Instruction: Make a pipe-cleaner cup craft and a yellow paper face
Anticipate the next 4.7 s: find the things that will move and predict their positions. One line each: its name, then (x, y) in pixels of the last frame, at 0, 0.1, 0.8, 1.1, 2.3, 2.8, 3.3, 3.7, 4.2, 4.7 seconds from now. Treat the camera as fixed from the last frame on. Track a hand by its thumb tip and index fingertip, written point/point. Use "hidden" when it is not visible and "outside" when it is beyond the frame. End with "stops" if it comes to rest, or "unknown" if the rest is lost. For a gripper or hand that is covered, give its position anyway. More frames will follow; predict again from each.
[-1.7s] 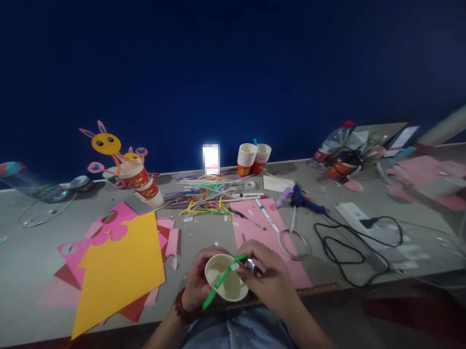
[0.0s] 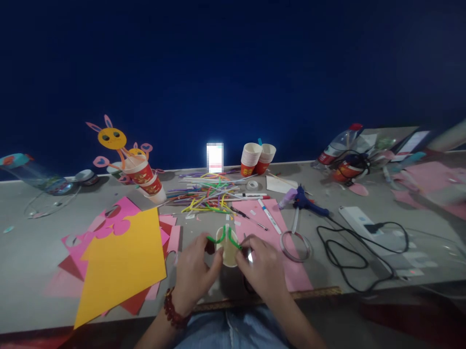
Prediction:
red paper cup with green pipe cleaners: (228, 248) (227, 248) (226, 248) (226, 247) (232, 251) (236, 258) stops
left hand: (220, 246)/(215, 248) (218, 244)/(213, 248) (213, 242)/(213, 244) (211, 243)/(212, 245) (216, 254)/(219, 257) (219, 261)/(229, 257) (225, 272)/(227, 268) (224, 271)/(225, 268) (225, 273)/(226, 269) (225, 277)/(228, 270)

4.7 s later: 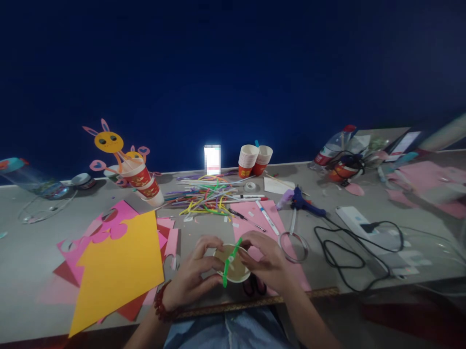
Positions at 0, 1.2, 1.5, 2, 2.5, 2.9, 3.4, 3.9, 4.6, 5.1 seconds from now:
red paper cup with green pipe cleaners: (233, 264) (231, 267) (229, 265) (219, 252) (221, 258) (220, 260) (221, 263) (221, 265) (220, 265) (222, 280)
left hand: (222, 280)/(225, 273) (228, 295)/(222, 254) (239, 291)/(223, 235) (231, 260)/(204, 229) (232, 272)/(216, 238) (232, 273)/(209, 235) (234, 279)/(216, 240) (230, 284)/(215, 241) (224, 288)/(214, 240) (199, 267)/(209, 260)
right hand: (239, 247)/(241, 253) (234, 251)/(235, 253) (234, 249)/(227, 240) (237, 261)/(230, 240) (234, 250)/(229, 244) (242, 242)/(236, 236) (230, 241)/(231, 244) (241, 272)/(237, 261) (239, 268)/(239, 262) (240, 268)/(240, 266)

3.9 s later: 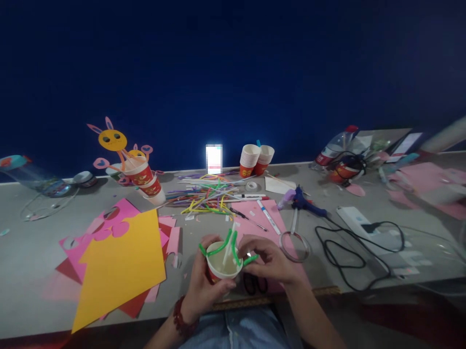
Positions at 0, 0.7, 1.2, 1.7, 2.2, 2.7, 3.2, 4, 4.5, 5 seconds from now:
red paper cup with green pipe cleaners: (224, 263) (222, 263) (225, 278) (225, 278) (228, 287) (226, 288) (225, 285) (215, 251) (214, 245) (217, 250)
left hand: (232, 281)/(217, 239) (227, 285)/(216, 239) (202, 265)/(212, 257) (204, 270)/(208, 264) (206, 275)/(208, 272) (206, 276)/(207, 272) (204, 270)/(206, 266) (215, 244)/(212, 223) (214, 242)/(207, 220) (216, 250)/(211, 221)
right hand: (243, 270)/(240, 259) (241, 265)/(241, 260) (243, 266)/(242, 264) (243, 268)/(242, 263) (243, 269)/(241, 264) (244, 270)/(240, 264) (242, 268)/(239, 262) (229, 241)/(229, 239) (229, 237)/(227, 231) (233, 238)/(233, 237)

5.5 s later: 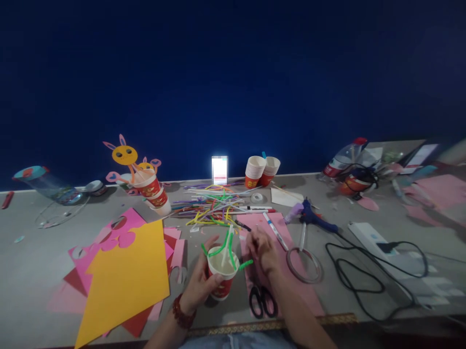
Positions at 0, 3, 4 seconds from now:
red paper cup with green pipe cleaners: (222, 271) (190, 241) (188, 237)
left hand: (220, 274)/(216, 237) (185, 229)/(169, 217) (167, 253)/(170, 252)
right hand: (254, 228)/(255, 245) (356, 285)/(361, 287) (283, 270)/(287, 272)

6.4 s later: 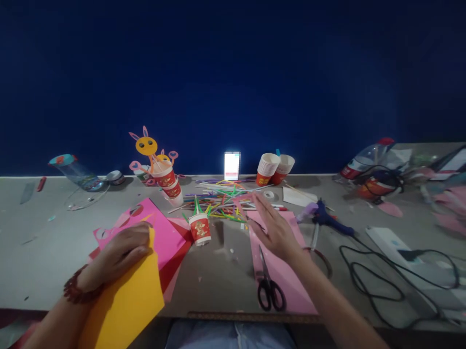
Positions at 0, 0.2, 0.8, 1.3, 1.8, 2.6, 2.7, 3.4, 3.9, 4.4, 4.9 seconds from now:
yellow paper sheet: (130, 296) (163, 297) (198, 312) (213, 292) (221, 281) (216, 259) (216, 258) stops
small clear tape roll: (269, 195) (269, 195) (269, 195) (269, 195) (269, 195) (269, 195) (269, 195) hidden hidden (241, 258) (243, 257)
left hand: (153, 247)/(144, 261) (192, 270)/(183, 278) (255, 321)/(235, 308) (257, 288)/(245, 281) (241, 296)/(250, 271) (233, 285)/(237, 251) (234, 288)/(239, 255) (232, 287)/(237, 260) (231, 286)/(236, 260) (241, 275)/(237, 249) (240, 269)/(238, 248)
right hand: (251, 221)/(252, 196) (253, 210)/(250, 190) (262, 256)/(254, 245) (271, 275)/(259, 260) (273, 267)/(263, 255) (273, 266)/(263, 255) (274, 265)/(263, 254) (268, 197)/(269, 194) (262, 212)/(258, 209) (249, 269)/(246, 250) (248, 268)/(248, 249)

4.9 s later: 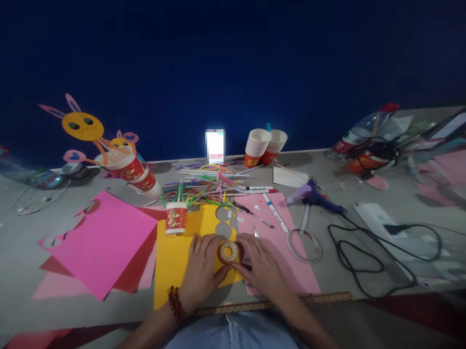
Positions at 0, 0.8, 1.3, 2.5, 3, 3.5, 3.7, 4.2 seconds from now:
black and clear pen: (253, 215) (253, 215) (253, 215) (253, 215) (253, 215) (258, 212) (262, 218) (272, 261)
left hand: (226, 261)/(224, 241) (224, 259)/(224, 245) (223, 260)/(225, 242) (229, 258)/(230, 241) (228, 258)/(229, 243) (230, 261)/(229, 239) (225, 251)/(223, 227) (240, 269)/(235, 275)
right hand: (235, 260)/(235, 241) (237, 259)/(233, 244) (241, 261)/(235, 242) (246, 259)/(241, 238) (283, 211)/(278, 211) (270, 219)/(269, 221) (276, 232)/(273, 231) (249, 254)/(251, 269)

